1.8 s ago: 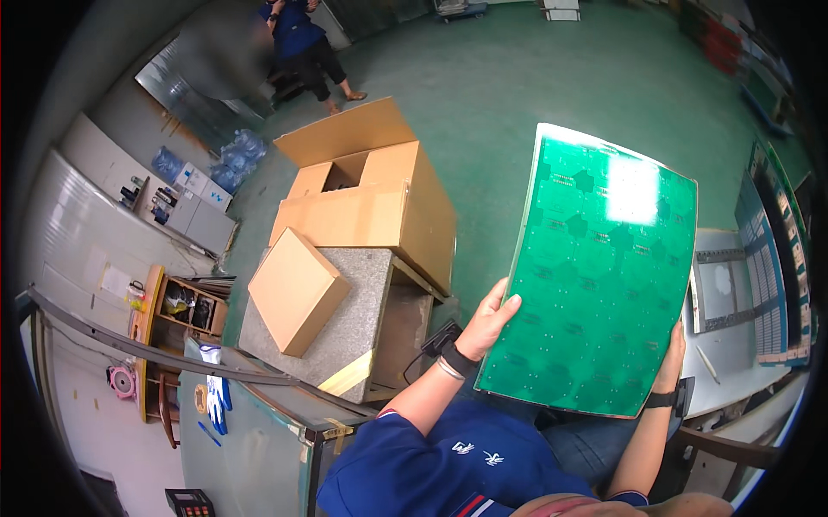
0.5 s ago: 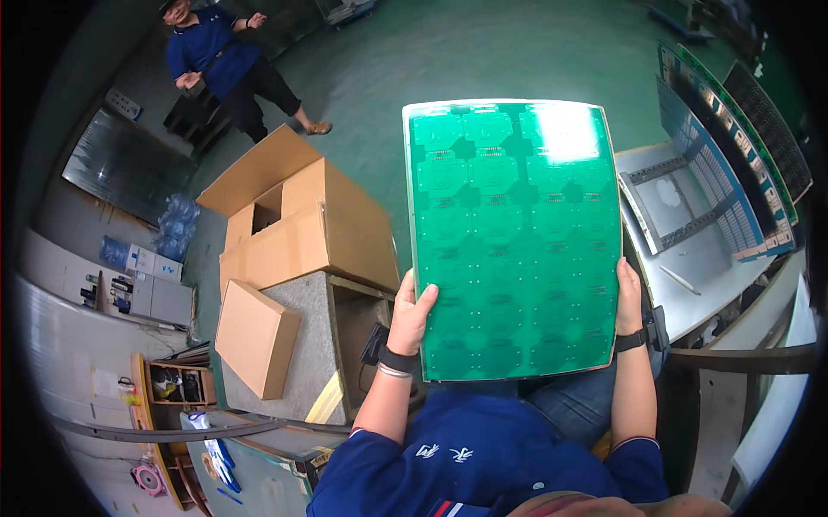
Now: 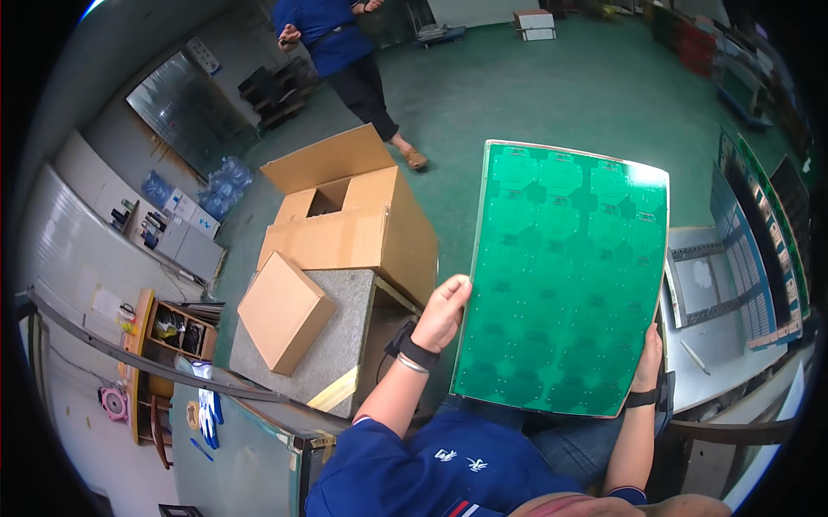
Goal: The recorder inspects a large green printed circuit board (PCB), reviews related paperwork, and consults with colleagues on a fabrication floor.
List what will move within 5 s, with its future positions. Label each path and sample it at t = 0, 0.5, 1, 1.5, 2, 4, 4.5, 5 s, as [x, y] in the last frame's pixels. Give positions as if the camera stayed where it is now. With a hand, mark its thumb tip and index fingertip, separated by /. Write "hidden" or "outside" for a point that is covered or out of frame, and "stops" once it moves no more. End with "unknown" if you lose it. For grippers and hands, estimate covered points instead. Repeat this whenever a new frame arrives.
large green circuit board: [567, 278] [574, 225] [585, 307] [631, 291] [762, 280] hidden [715, 343] [715, 343]
left hand: [473, 287]/[478, 284] [462, 277]/[463, 270] [498, 294]/[502, 278] [507, 354]/[515, 341] [480, 448]/[489, 438] [442, 456]/[453, 459] [470, 451]/[485, 453] [459, 457]/[486, 457]
right hand: [653, 322]/[633, 316] [670, 300]/[672, 287] [689, 314]/[686, 287] [723, 342]/[716, 324] unknown

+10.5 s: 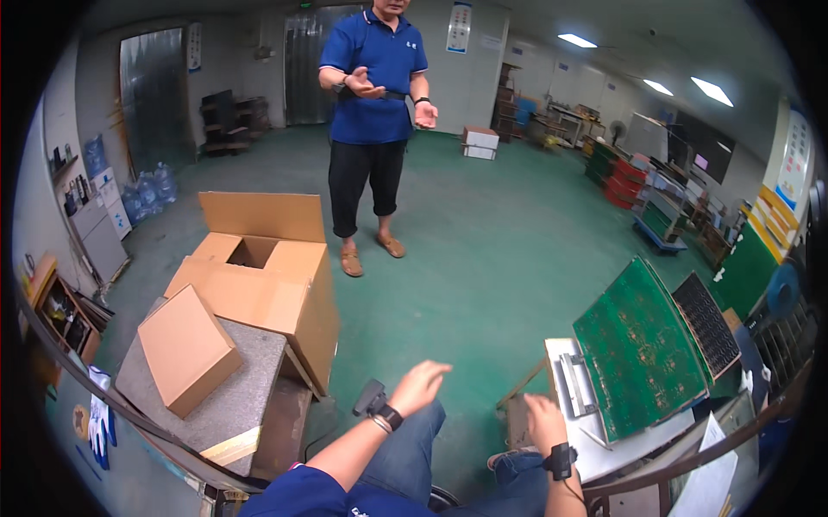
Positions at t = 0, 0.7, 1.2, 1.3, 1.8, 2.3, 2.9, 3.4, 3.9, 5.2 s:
left hand: [437, 379]/[447, 370] [432, 417]/[438, 414] unknown
right hand: [533, 412]/[530, 396] [508, 441]/[510, 425] [506, 444]/[505, 433] [506, 444]/[505, 433] [505, 443]/[503, 432] [505, 446]/[504, 435] [533, 415]/[530, 408] [546, 421]/[548, 409] [544, 437]/[543, 429] [537, 443]/[536, 436]

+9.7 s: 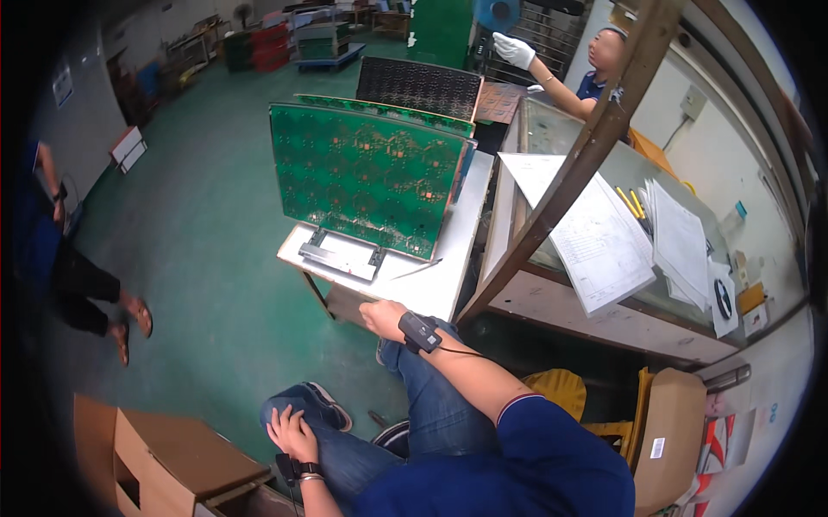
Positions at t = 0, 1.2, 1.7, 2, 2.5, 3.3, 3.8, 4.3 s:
right hand: [366, 317]/[369, 317] [373, 327]/[373, 327] [374, 326]/[372, 325] [374, 328]/[373, 328] [377, 325]/[374, 325] [380, 330]/[379, 329] [382, 328]/[383, 325] [387, 320]/[390, 318]

